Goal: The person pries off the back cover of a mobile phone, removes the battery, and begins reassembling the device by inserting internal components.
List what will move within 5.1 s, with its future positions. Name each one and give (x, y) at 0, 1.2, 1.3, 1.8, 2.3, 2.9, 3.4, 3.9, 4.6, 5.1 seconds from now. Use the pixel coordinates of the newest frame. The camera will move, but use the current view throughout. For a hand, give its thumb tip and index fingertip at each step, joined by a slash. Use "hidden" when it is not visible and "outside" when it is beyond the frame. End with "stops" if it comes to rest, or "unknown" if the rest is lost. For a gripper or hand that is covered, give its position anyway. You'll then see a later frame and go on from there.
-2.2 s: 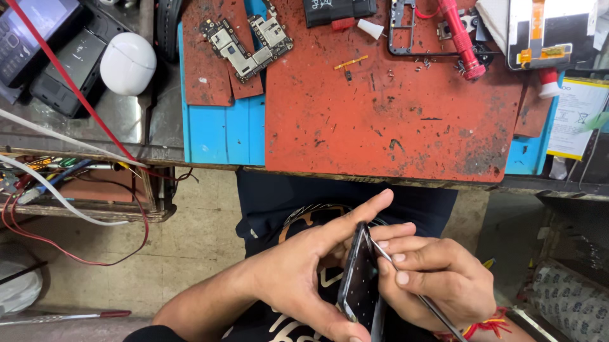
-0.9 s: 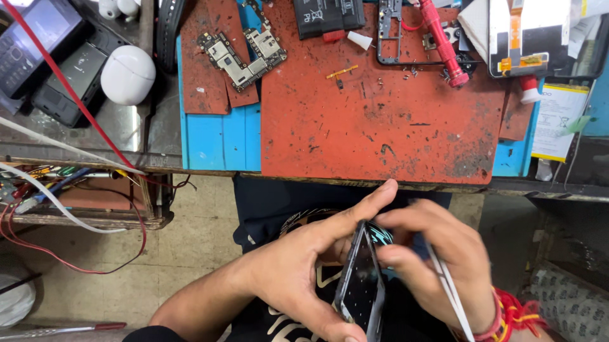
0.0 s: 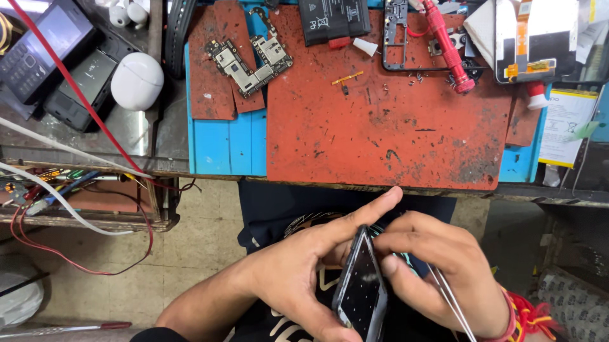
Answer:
opened black smartphone body: (362, 286) (364, 286) (364, 287) (368, 284) (359, 275) (354, 264) (354, 265) (343, 267) (344, 265) (341, 260)
metal tweezers: (449, 296) (440, 292) (446, 291) (445, 284) (516, 276) outside (580, 85) (567, 94) stops
white Combo LCD bubble sleeve: hidden hidden hidden hidden outside outside outside outside outside (473, 177)
left hand: outside/(387, 197) outside/(385, 200) outside/(388, 200) (367, 338)/(386, 195) (347, 330)/(373, 180) (334, 308)/(367, 178) (337, 312)/(369, 184) (325, 308)/(360, 185) (324, 315)/(364, 185) (311, 283)/(379, 191)
right hand: (390, 264)/(380, 247) (382, 266)/(377, 251) (378, 255)/(376, 246) (379, 235)/(378, 239) (471, 188)/(480, 180) (592, 99)/outside outside outside outside (574, 157)/(557, 137)

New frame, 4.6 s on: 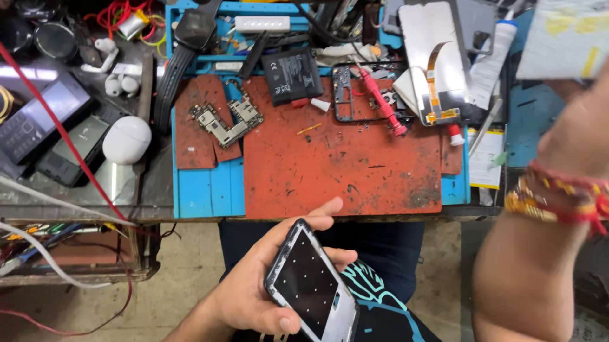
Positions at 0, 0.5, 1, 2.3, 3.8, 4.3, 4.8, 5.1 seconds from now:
opened black smartphone body: (311, 283) (310, 281) (298, 272) (356, 208) (288, 309) (313, 300) (313, 289) (304, 292)
white Combo LCD bubble sleeve: (566, 38) (421, 205) (394, 196) (426, 106) stops
green-film LCD screen with flex cable: hidden hidden hidden (534, 308) (482, 276) (495, 266) (478, 232) (513, 222)
left hand: (290, 321)/(329, 218) (280, 296)/(342, 222) (267, 270)/(315, 199) (345, 219)/(348, 118) outside/(318, 217) outside/(344, 238) (264, 314)/(343, 212) (257, 290)/(335, 204)
right hand: (590, 56)/(575, 31) (493, 182)/(479, 168) (491, 203)/(483, 180) (586, 280)/(553, 265) (464, 285)/(441, 256) (480, 248)/(442, 260) (485, 236)/(439, 228) (506, 196)/(495, 175)

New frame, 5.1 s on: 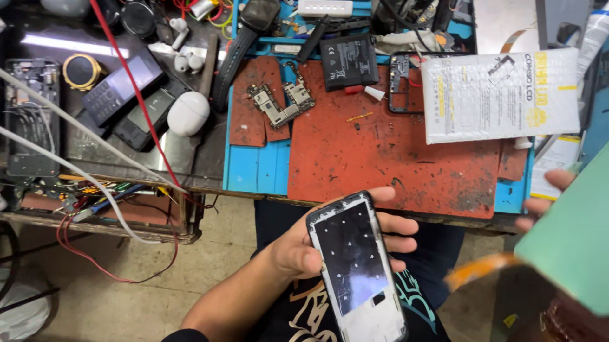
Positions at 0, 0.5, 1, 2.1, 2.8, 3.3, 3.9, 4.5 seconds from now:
opened black smartphone body: (355, 268) (351, 246) (346, 242) (351, 266) (374, 266) (384, 284) (379, 277) (385, 267)
green-film LCD screen with flex cable: (574, 237) (494, 259) (483, 272) (413, 283) (398, 270) (404, 284) (394, 285) (393, 272)
left hand: (313, 257)/(390, 189) (313, 245)/(363, 162) (315, 257)/(357, 165) (345, 312)/(362, 212) (382, 323)/(395, 239) (387, 334)/(412, 250) (379, 323)/(409, 240) (380, 304)/(418, 235)
right hand: (570, 208)/(557, 186) (495, 296)/(486, 217) (473, 322)/(482, 233) (386, 332)/(413, 242) (374, 340)/(413, 253) (445, 306)/(396, 277) (415, 298)/(399, 258) (410, 280)/(403, 246)

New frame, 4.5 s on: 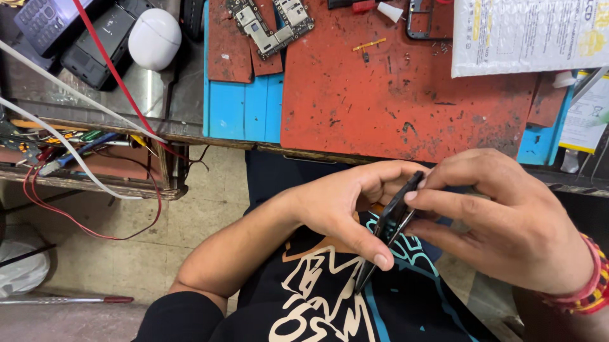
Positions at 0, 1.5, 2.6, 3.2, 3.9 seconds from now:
opened black smartphone body: (391, 223) (414, 182) (387, 207) (385, 205) (383, 199)
left hand: (384, 263)/(430, 187) (369, 201)/(385, 130) (385, 268)/(406, 172) (384, 271)/(405, 171) (381, 259)/(389, 140)
right hand: (418, 236)/(415, 200) (448, 224)/(451, 189) (391, 245)/(396, 223) (392, 247)/(407, 226) (398, 228)/(409, 207)

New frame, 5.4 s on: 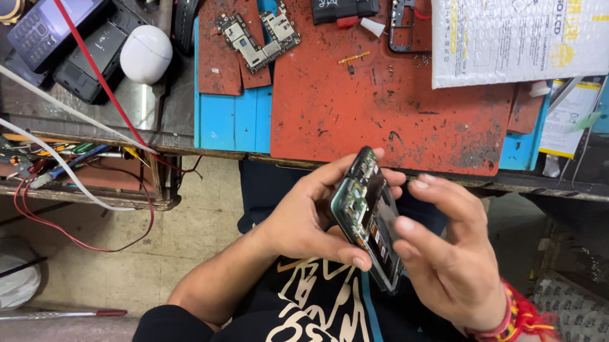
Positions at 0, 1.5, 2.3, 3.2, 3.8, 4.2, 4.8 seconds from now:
opened black smartphone body: (369, 217) (362, 213) (366, 218) (366, 220) (373, 226) (375, 230) (376, 234)
left hand: (360, 263)/(376, 154) (355, 268)/(366, 153) (361, 279)/(374, 165) (361, 280)/(375, 169) (367, 289)/(380, 176) (368, 292)/(381, 180) (370, 297)/(384, 185)
right hand: (396, 246)/(396, 221) (403, 254)/(412, 212) (376, 253)/(383, 233) (374, 251)/(376, 233) (375, 254)/(383, 241) (379, 259)/(385, 243) (379, 263)/(382, 250)

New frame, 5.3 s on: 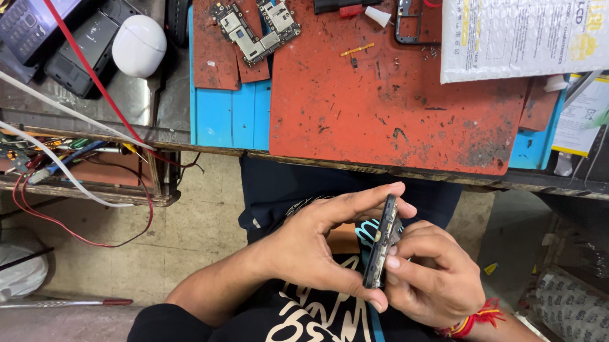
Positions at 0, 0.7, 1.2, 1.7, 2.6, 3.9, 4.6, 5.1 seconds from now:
opened black smartphone body: (383, 241) (383, 244) (382, 244) (380, 240) (373, 235) (369, 246) (371, 246) (361, 238)
left hand: (375, 304)/(395, 191) (376, 306)/(395, 191) (377, 307)/(394, 192) (373, 303)/(390, 189) (368, 299)/(385, 182) (355, 284)/(389, 185) (358, 282)/(396, 183) (341, 272)/(384, 170)
right hand: (385, 264)/(390, 257) (386, 265)/(390, 259) (385, 266)/(389, 258) (380, 266)/(385, 254) (370, 269)/(380, 251) (381, 262)/(377, 246) (386, 270)/(379, 244) (385, 292)/(366, 246)

